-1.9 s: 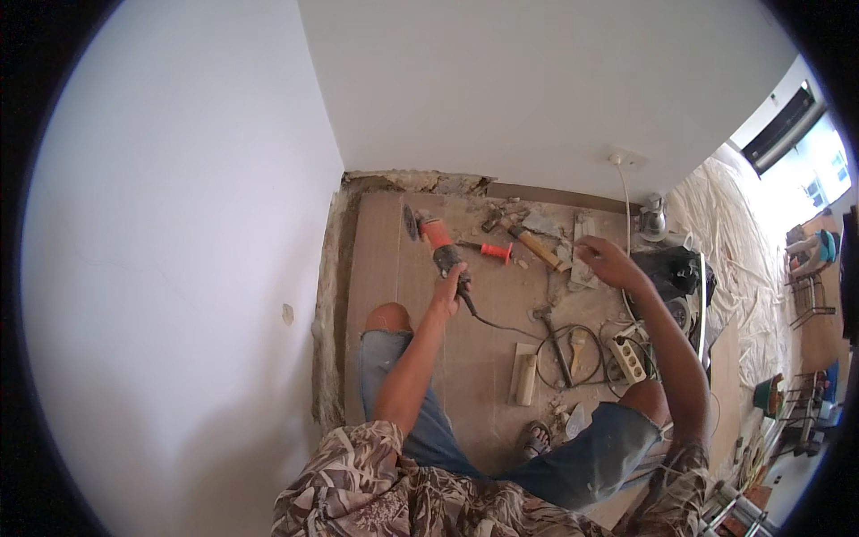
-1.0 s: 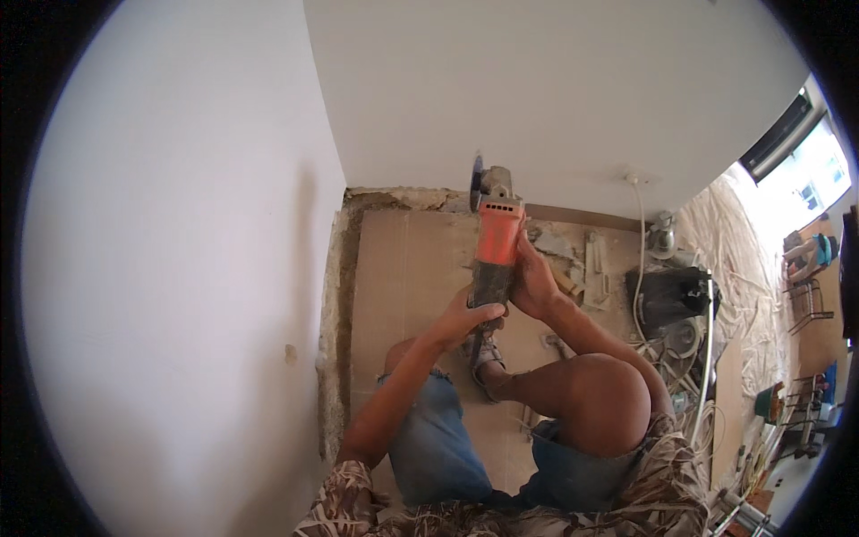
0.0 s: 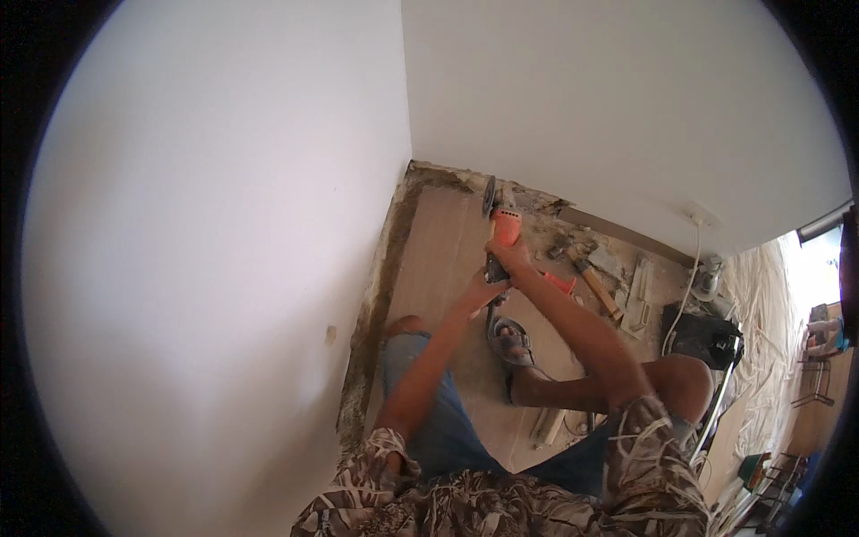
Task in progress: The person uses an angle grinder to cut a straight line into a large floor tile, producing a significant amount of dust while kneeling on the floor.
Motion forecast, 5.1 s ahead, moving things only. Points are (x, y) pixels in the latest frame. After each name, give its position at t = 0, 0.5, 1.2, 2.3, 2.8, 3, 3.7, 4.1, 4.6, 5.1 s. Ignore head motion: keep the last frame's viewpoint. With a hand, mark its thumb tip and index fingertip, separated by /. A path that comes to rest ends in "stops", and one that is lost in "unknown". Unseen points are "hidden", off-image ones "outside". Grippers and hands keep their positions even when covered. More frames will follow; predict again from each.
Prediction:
orange and black angle grinder: (503, 236) (486, 243) stops
left hand: (513, 280)/(507, 275) (495, 285)/(477, 270) (492, 281)/(472, 259) (494, 280)/(477, 258) (495, 279)/(475, 255) (495, 278)/(474, 255) (496, 278)/(478, 255) (497, 276)/(480, 253) (494, 276)/(477, 253) (494, 281)/(479, 263)
right hand: (486, 245)/(504, 238) (470, 249)/(490, 244) stops

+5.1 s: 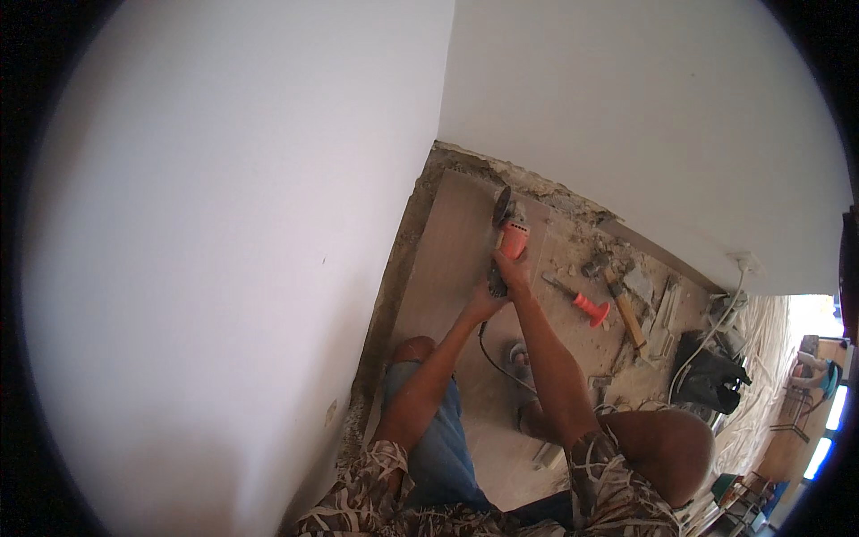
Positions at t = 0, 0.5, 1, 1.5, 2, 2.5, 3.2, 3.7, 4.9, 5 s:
left hand: (517, 294)/(500, 267) (516, 299)/(502, 279) (515, 299)/(499, 278) (514, 296)/(499, 274) (521, 291)/(509, 270) (524, 291)/(510, 266) (522, 291)/(506, 262) (512, 310)/(505, 281) (519, 301)/(505, 278) (526, 299)/(515, 277)
right hand: (493, 250)/(520, 246) (492, 256)/(522, 248) (491, 258)/(519, 249) (488, 253)/(518, 245) (494, 248)/(523, 243) (500, 247)/(525, 240) (497, 244)/(523, 240) (540, 242)/(512, 236) (494, 256)/(518, 252) (499, 257)/(522, 251)

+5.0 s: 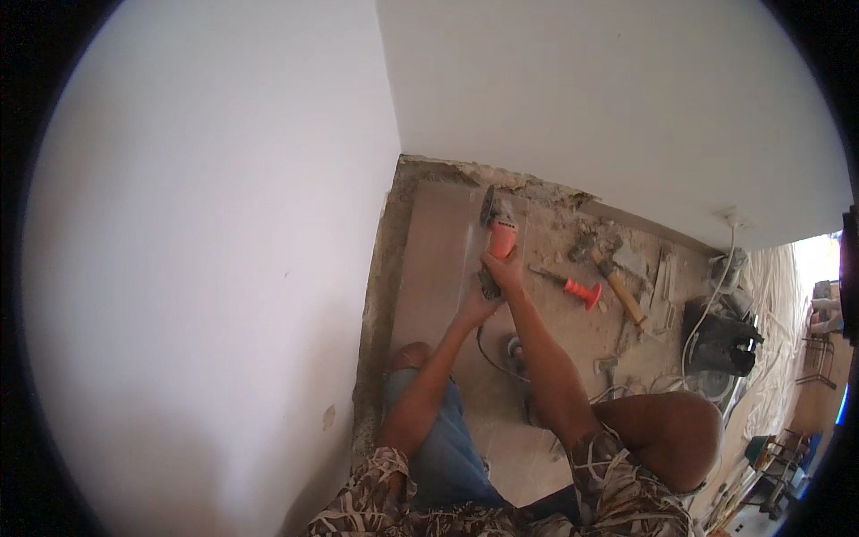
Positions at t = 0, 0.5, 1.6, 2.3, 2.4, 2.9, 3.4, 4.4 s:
left hand: (513, 292)/(500, 272) (503, 287)/(489, 267) (508, 285)/(482, 256) (502, 283)/(483, 258) (505, 284)/(487, 260) (504, 283)/(491, 265) (506, 279)/(486, 254) (505, 281)/(486, 257)

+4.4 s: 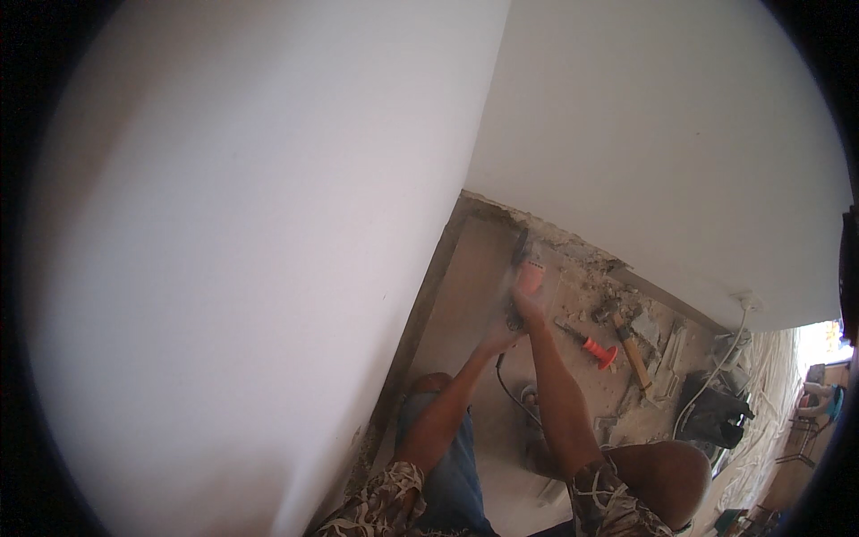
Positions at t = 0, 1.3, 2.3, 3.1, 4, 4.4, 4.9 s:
orange and black angle grinder: (528, 279) (525, 277) (529, 277) (566, 329) (530, 308) (531, 306) (522, 299)
left hand: (534, 329)/(518, 302) (530, 323)/(522, 314) (531, 323)/(520, 306) (553, 387)/(544, 349) (479, 359)/(468, 329) (520, 361)/(508, 325) (518, 352)/(507, 322)
right hand: (510, 288)/(531, 289) (521, 285)/(530, 278) (514, 289)/(526, 284) (543, 342)/(556, 329) (516, 321)/(524, 312) (517, 313)/(529, 304) (507, 306)/(530, 291)

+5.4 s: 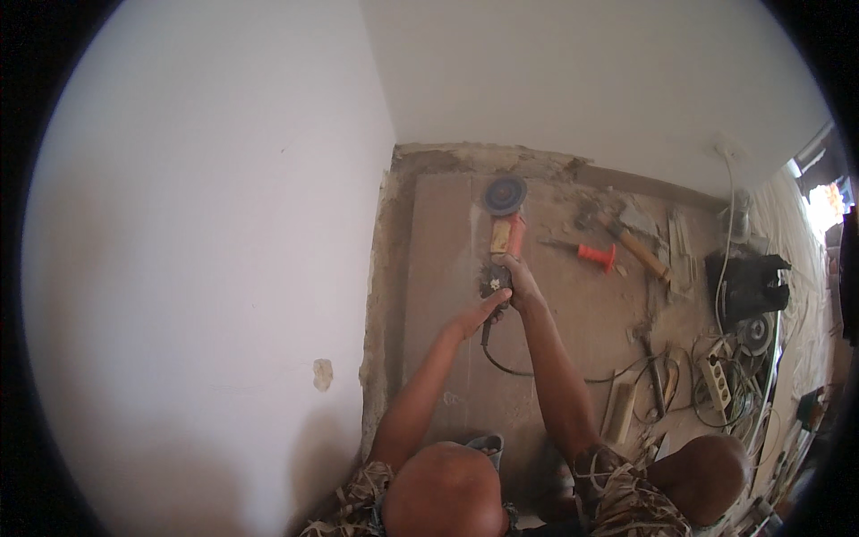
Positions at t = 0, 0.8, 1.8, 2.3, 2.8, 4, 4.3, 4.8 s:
orange and black angle grinder: (506, 243) (449, 253) (451, 223) (451, 223) stops
left hand: (509, 293)/(505, 297) (456, 253)/(456, 256) (467, 230)/(456, 227) stops
right hand: (497, 256)/(490, 254) (439, 278)/(448, 259) (430, 258)/(462, 239) (431, 259)/(462, 241) (430, 258)/(459, 239) stops

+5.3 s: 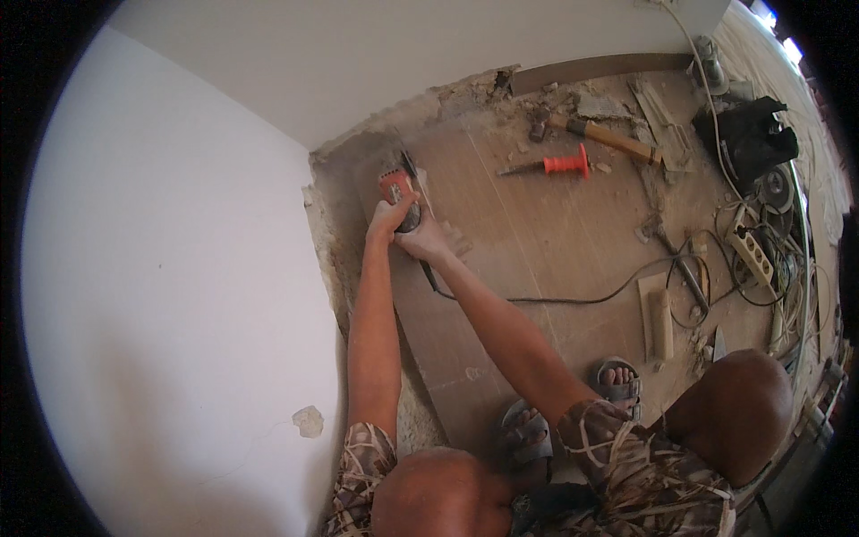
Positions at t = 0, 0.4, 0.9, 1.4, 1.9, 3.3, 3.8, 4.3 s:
orange and black angle grinder: (399, 189) (401, 191) (401, 193) (402, 196) (404, 201) (405, 209) stops
left hand: (417, 193)/(404, 203) (419, 194)/(406, 204) (418, 196)/(407, 206) (419, 199)/(409, 208) (422, 203)/(412, 212) (423, 212)/(415, 219) stops
right hand: (389, 235)/(418, 205) (393, 235)/(420, 207) (392, 240)/(422, 207) (395, 243)/(421, 213) (396, 247)/(423, 218) (394, 256)/(422, 228) (398, 257)/(424, 231) (401, 262)/(426, 235)

